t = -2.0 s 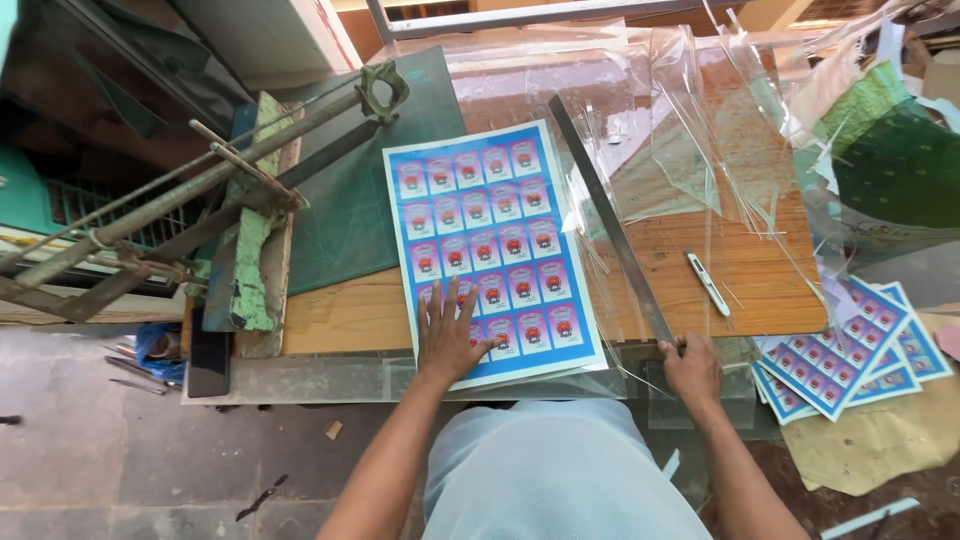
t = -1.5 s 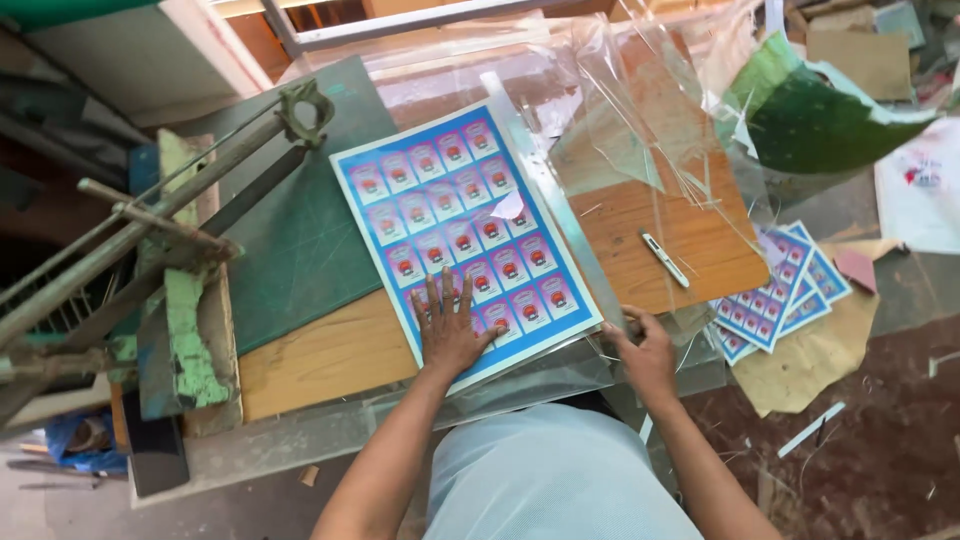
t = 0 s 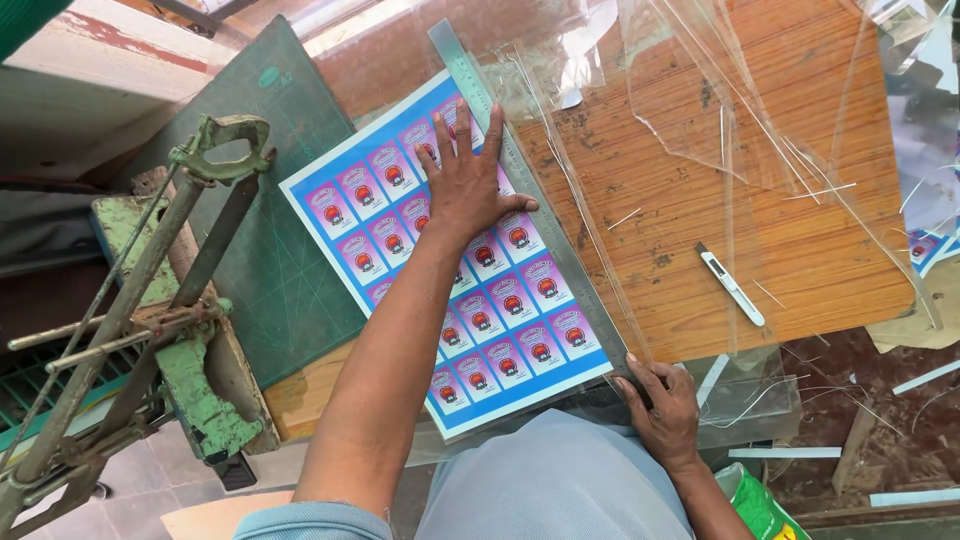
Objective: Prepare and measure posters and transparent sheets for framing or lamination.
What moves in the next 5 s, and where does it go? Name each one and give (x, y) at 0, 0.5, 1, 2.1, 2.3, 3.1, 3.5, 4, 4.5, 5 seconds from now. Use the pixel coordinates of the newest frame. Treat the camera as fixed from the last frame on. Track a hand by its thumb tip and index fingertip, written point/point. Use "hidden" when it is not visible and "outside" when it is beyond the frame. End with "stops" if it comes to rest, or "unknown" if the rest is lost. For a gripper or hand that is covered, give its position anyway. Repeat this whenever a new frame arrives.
long steel ruler: (537, 219) (537, 221) (538, 215) (541, 230) (525, 225) (509, 242) (500, 233) (497, 237) (525, 230) (535, 267)
white utility knife: (730, 285) (730, 285) (730, 285) (730, 285) (708, 308) (552, 158) (502, 91) (504, 136) (573, 348) (633, 435)
left hand: (541, 211)/(492, 109) (538, 210)/(483, 110) (541, 210)/(476, 110) (534, 215)/(471, 104) (523, 219)/(466, 103) (501, 232)/(457, 101) (486, 226)/(454, 98) (484, 217)/(446, 97) (514, 213)/(470, 75) (494, 233)/(433, 170)
right hand: (619, 384)/(630, 357) (622, 383)/(635, 356) (621, 381)/(636, 355) (686, 337)/(717, 318) (697, 327)/(722, 317) (527, 186)/(532, 148) (477, 119)/(472, 76) (476, 186)/(478, 132) (566, 387)/(563, 349) (628, 467)/(634, 435)

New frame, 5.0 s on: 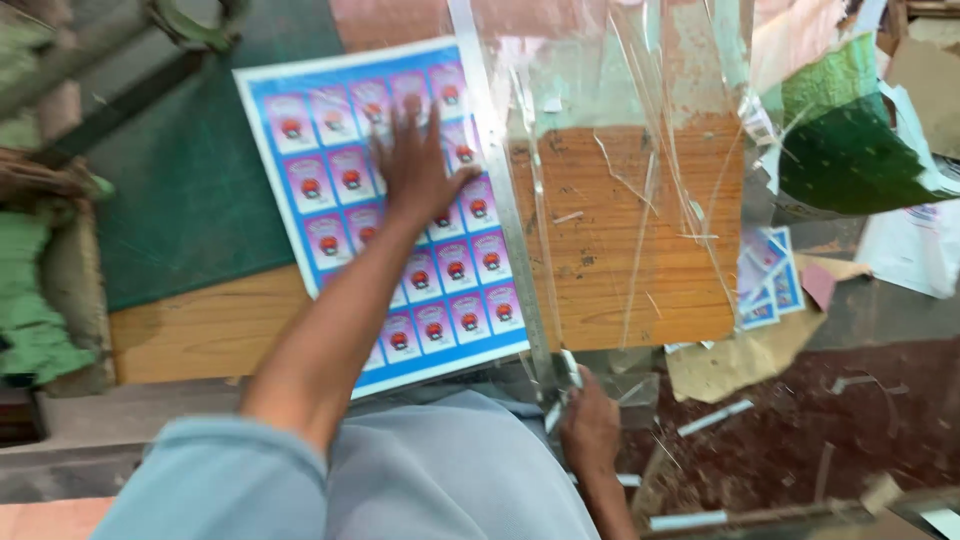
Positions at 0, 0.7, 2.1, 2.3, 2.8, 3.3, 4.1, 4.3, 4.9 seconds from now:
laminated blue and pink label sheet: (390, 210) (412, 239) (385, 293) (347, 291) stops
long steel ruler: (506, 210) (519, 218) (529, 244) (507, 240) (502, 239) (502, 239) (499, 234) (500, 231) (495, 237)
white utility knife: (569, 372) (594, 353) (559, 366) (551, 376) (557, 388) (556, 393) (555, 393) (556, 391) (549, 287)
left hand: (471, 176)/(424, 106) (308, 273)/(302, 288) (523, 285)/(506, 219) (522, 277)/(496, 195) (526, 281)/(489, 188) (524, 283)/(487, 189) (521, 279)/(485, 184) stops
right hand: (571, 391)/(578, 362) (571, 366)/(588, 363) (560, 382)/(575, 350) (557, 388)/(565, 356) (561, 388)/(571, 358) (557, 389)/(566, 360) (555, 387)/(561, 358) (555, 386)/(561, 356) (555, 293)/(555, 273)

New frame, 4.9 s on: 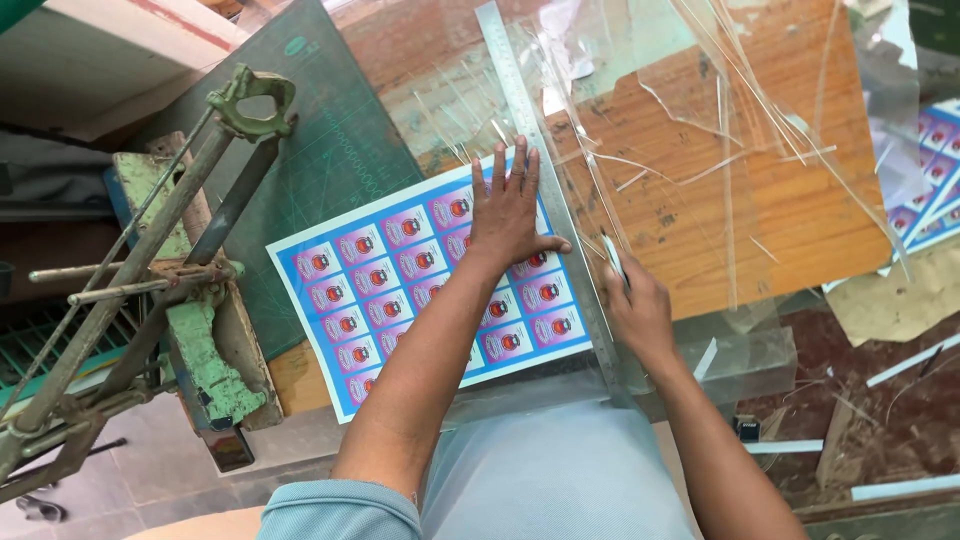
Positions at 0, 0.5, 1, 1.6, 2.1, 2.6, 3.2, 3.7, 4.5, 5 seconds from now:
laminated blue and pink label sheet: (427, 285) (427, 285) (427, 285) (427, 285) (427, 285) (427, 285) (456, 255) (467, 265) (551, 232) outside
long steel ruler: (552, 207) (541, 203) (536, 184) (542, 203) (538, 220) (513, 219) (563, 211) (645, 159) (580, 45) (580, 45)
white utility knife: (614, 258) (550, 151) (562, 150) (559, 153) (577, 311) (580, 355) (623, 327) (692, 284) (615, 322) (574, 343)
left hand: (569, 255)/(530, 151) (559, 254)/(533, 149) (551, 248)/(539, 149) (549, 242)/(538, 144) (546, 257)/(516, 145) (515, 251)/(477, 163) (376, 321)/(345, 312) (346, 320)/(337, 317) (316, 286)/(322, 276) (515, 295)/(437, 311)
right hand: (609, 267)/(611, 243) (542, 170)/(548, 131) (553, 171)/(561, 131) (555, 182)/(560, 139) (571, 338)/(573, 300) (582, 394)/(577, 357) (597, 345)/(627, 326) (674, 291)/(704, 285) (728, 347)/(719, 329) outside

